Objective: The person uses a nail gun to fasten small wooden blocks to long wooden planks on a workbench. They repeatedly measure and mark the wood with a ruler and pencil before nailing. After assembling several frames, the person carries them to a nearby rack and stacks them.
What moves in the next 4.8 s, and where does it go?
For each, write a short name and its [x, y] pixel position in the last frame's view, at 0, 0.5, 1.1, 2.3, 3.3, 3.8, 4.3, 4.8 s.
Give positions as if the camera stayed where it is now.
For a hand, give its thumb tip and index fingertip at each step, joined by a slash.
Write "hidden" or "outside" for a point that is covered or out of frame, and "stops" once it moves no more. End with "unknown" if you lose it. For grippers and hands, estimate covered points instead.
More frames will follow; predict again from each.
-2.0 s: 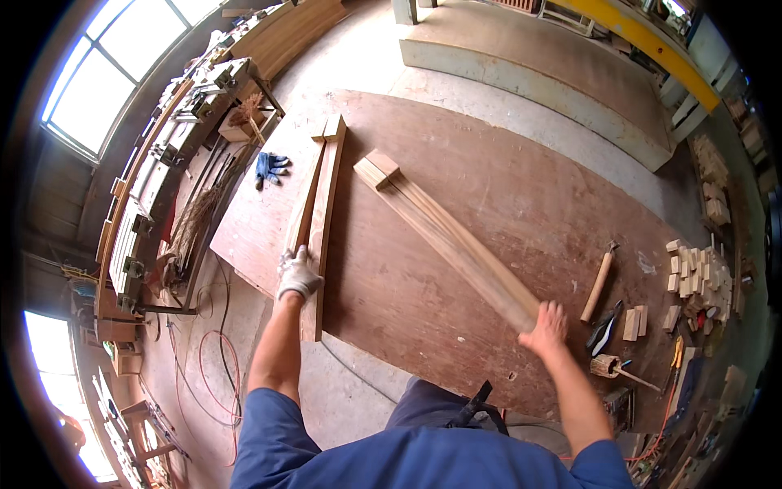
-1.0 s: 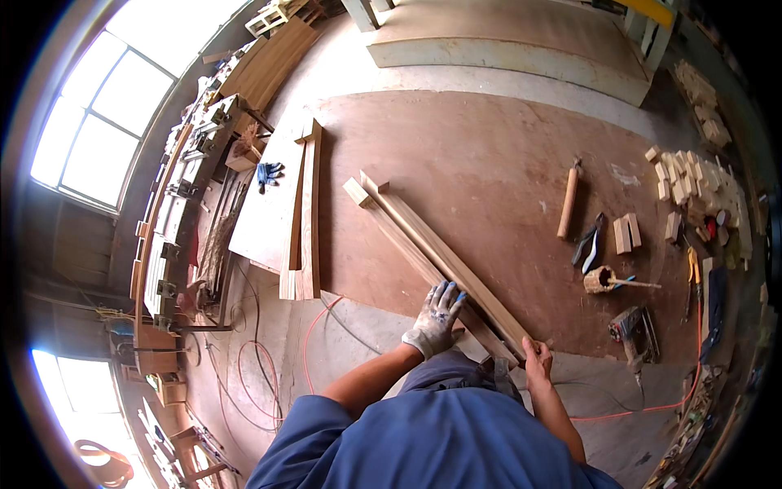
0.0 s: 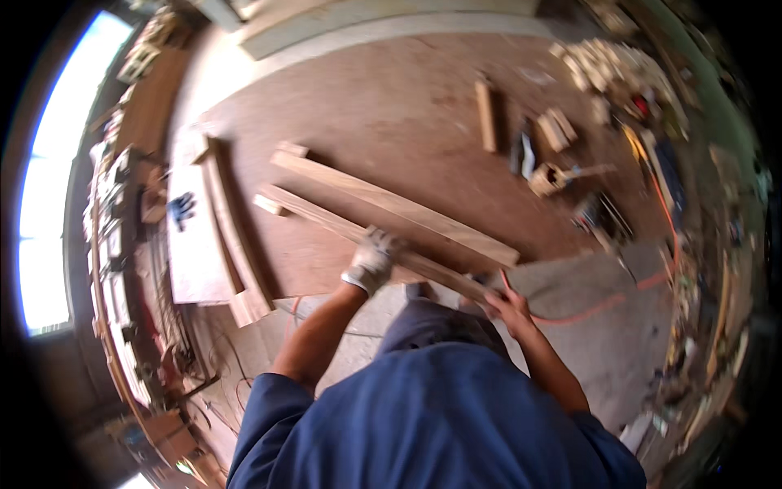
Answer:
long wooden plank with end block: [376, 242] [418, 226] [366, 217] [378, 213] [419, 198] [419, 191] [423, 198] [420, 205]
long wooden plank with end block: [393, 205] [393, 205] [395, 201] [392, 202] [408, 188] [414, 182] [425, 184] [427, 187]
small wooden block: [551, 133] [551, 133] [551, 133] [551, 133] [551, 133] [548, 133] [615, 171] [567, 240]
small wooden block: [562, 125] [562, 125] [562, 125] [562, 125] [562, 125] [555, 129] [619, 175] [572, 241]
left hand: [393, 257]/[403, 243] [421, 254]/[430, 224] [359, 190]/[331, 170] [379, 213]/[362, 183] [465, 208]/[440, 186] [464, 211]/[443, 191] [463, 208]/[444, 190] [519, 239]/[511, 217]
right hand: [489, 297]/[491, 291] [499, 281]/[515, 267] [499, 276]/[520, 256] [494, 275]/[518, 255] [573, 178]/[585, 173] [547, 149]/[565, 136] [625, 189]/[613, 188] [561, 258]/[569, 246]

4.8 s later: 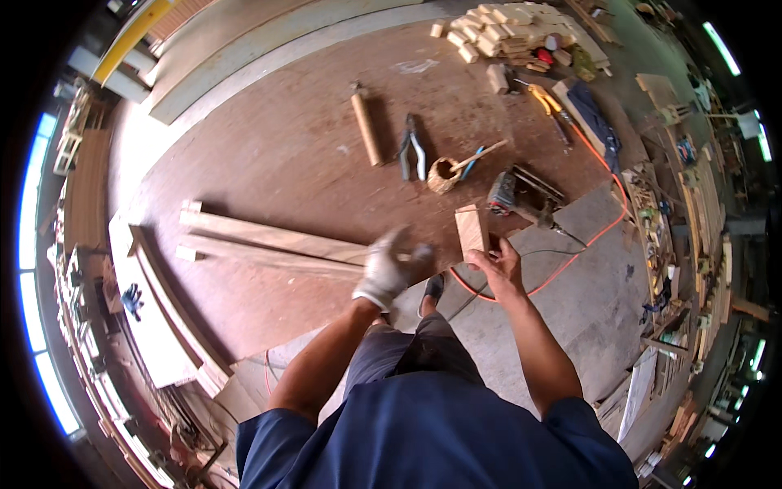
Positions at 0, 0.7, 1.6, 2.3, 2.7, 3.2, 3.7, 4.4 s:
small wooden block: [469, 232] [408, 243] [403, 236] [412, 232] [520, 187] [509, 131] stops
small wooden block: [480, 229] [444, 223] stops
small wooden block: [499, 79] [499, 79] [499, 79] [499, 79] [499, 79] [499, 79] [505, 100] [502, 222]
left hand: [419, 248]/[405, 227] [404, 251]/[417, 230] [396, 247]/[402, 224] [424, 257]/[414, 226] [384, 241]/[369, 221] [378, 243]/[366, 225] [379, 242]/[366, 225] [442, 248]/[432, 222]
right hand: [472, 252]/[480, 234] [425, 266]/[438, 241] [463, 147]/[463, 153] [436, 227]/[448, 228] [513, 185]/[513, 188] [493, 114]/[500, 103] [509, 110]/[511, 108] [522, 243]/[515, 228]

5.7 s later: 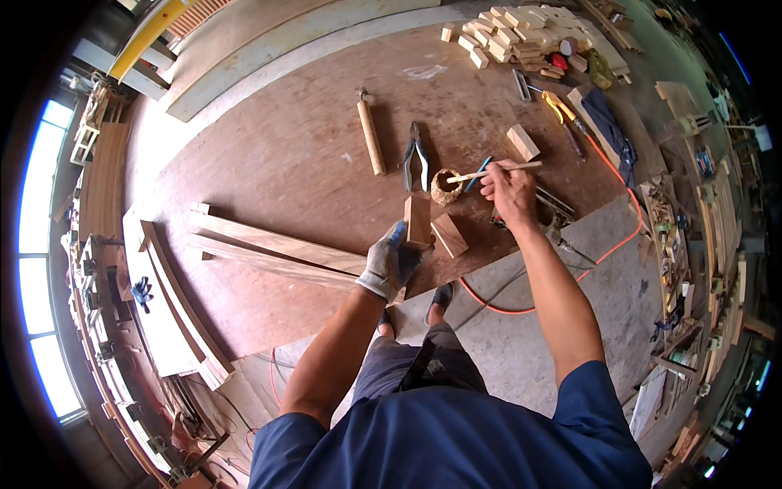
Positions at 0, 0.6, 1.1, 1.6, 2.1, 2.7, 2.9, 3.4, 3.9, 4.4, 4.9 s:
wooden glue stick: [492, 172] [500, 184] [487, 194] [499, 193] [487, 238] [502, 215] [493, 242] [480, 175] [508, 187] [507, 198] [496, 244]
left hand: [400, 225]/[415, 221] [404, 216]/[422, 209] [410, 216]/[429, 209] [415, 216]/[437, 213] [409, 216]/[427, 211] [410, 219]/[433, 213] [408, 219]/[429, 212] [401, 222]/[422, 217] [398, 220]/[419, 214] [405, 218]/[429, 214] [400, 216]/[422, 211]
right hand: [490, 165]/[486, 172] [513, 172]/[505, 178] [523, 184]/[512, 189] [516, 187]/[507, 189] [503, 231]/[493, 232] [516, 217]/[507, 212] [502, 240]/[494, 239] [471, 175]/[470, 178] [523, 179]/[515, 182] [524, 197]/[514, 196] [510, 238]/[499, 239]

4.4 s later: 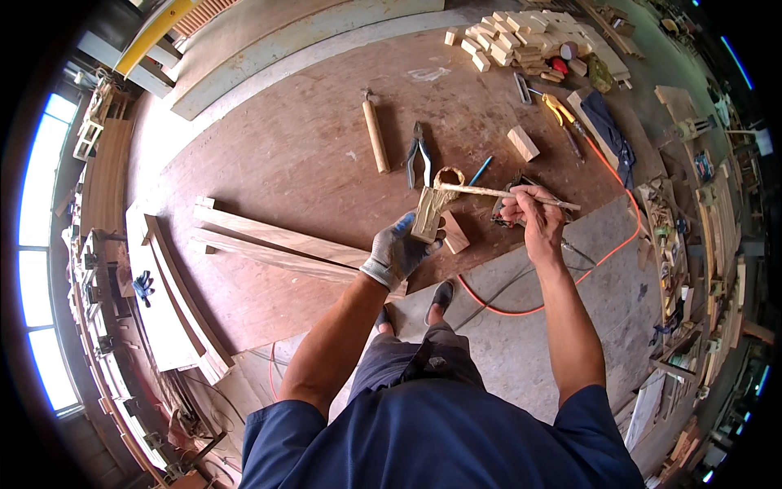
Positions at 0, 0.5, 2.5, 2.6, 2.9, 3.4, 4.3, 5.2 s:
long wooden plank with end block: [301, 243] [301, 243] [301, 238] [301, 236] [303, 217] stops
small wooden block: [429, 215] [423, 211] [352, 285] [352, 284] [373, 285] [395, 287] hidden hidden
wooden glue stick: [507, 194] [497, 237] [486, 171] stops
gray pneumatic nail gun: [528, 207] [528, 207] [528, 207] [528, 207] [528, 207] [528, 207] [528, 216] [465, 302]
left hand: [408, 213]/[432, 210] [403, 212]/[425, 207] [347, 293]/[351, 271] [348, 294]/[352, 271] [363, 298]/[367, 273] [386, 296]/[396, 275] [398, 290]/[400, 281] [397, 291]/[399, 283]
right hand: [524, 193]/[514, 192] [510, 231]/[499, 233] [395, 271]/[406, 250] [395, 268]/[405, 248] [413, 265]/[419, 245] [454, 290]/[447, 279] [527, 224]/[531, 204] [451, 325]/[454, 313]

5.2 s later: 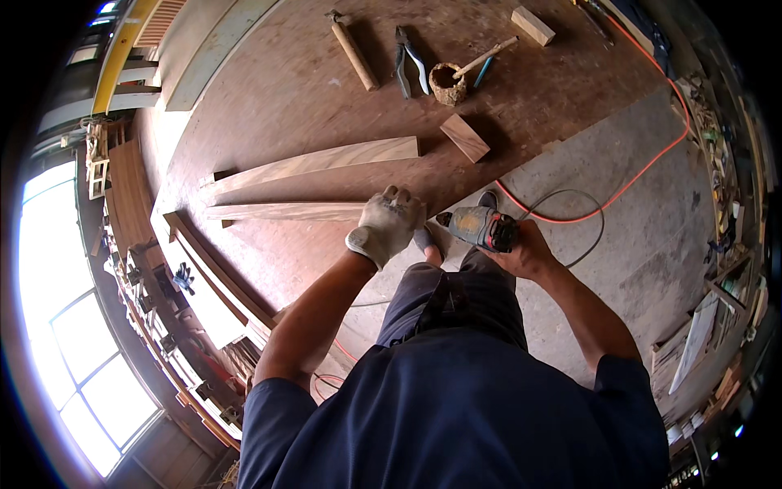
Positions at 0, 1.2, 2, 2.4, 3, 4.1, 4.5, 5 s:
long wooden plank with end block: [315, 211] [314, 212] [306, 212] [294, 210] [302, 203] [283, 217] stops
small wooden block: hidden hidden hidden hidden [412, 199] [373, 219] stops
gray pneumatic nail gun: [481, 227] [471, 225] [477, 226] [399, 210] [299, 209] [256, 249] [253, 251] [247, 258]
left hand: [416, 217]/[417, 208] [420, 213]/[418, 211] [420, 215]/[415, 211] [433, 210]/[432, 192] [451, 202]/[449, 181] [388, 162]/[398, 147] [399, 168]/[413, 150] [402, 171]/[406, 159]
right hand: [482, 249]/[484, 235] [477, 245]/[476, 229] [487, 241]/[489, 223] [463, 206]/[463, 185] [383, 188]/[391, 174] [347, 199]/[350, 190] stops

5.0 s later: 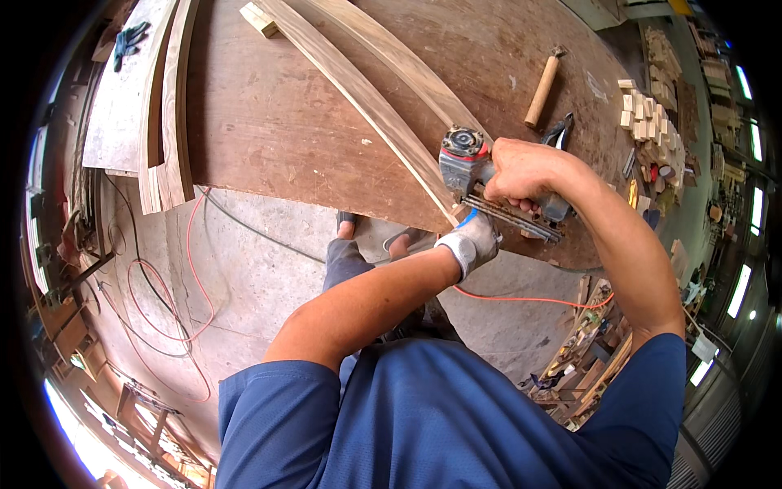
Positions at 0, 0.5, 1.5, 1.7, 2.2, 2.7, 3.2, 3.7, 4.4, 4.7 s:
long wooden plank with end block: [369, 110] [374, 112] [323, 77] [317, 78] [324, 79] stops
long wooden plank with end block: [400, 64] [400, 64] [400, 64] [400, 64] [419, 86] [402, 110] [468, 102] [477, 118] stops
small wooden block: [536, 217] [536, 217] [536, 217] [536, 217] [526, 219] [525, 238] [540, 248] [537, 209] [541, 213] [525, 213]
small wooden block: [461, 214] [460, 210] [396, 182] [392, 184] [404, 187] [418, 191] stops
gray pneumatic nail gun: [477, 174] [531, 190] [615, 257] [637, 278] stops
left hand: [495, 197]/[509, 196] [492, 236]/[493, 228] [377, 165]/[386, 159] [373, 166]/[383, 161] [491, 181]/[507, 162] [466, 236]/[472, 229] [515, 245]/[537, 225] [523, 229]/[526, 193] [533, 211]/[533, 214] [527, 198]/[520, 205]
right hand: [501, 196]/[519, 202] [514, 200]/[538, 210] [572, 251]/[582, 238] [560, 243]/[572, 234] [514, 234]/[531, 228] [515, 252]/[529, 244] [525, 257]/[543, 245] [579, 206]/[578, 209] [609, 206]/[599, 207] [592, 195]/[587, 195]

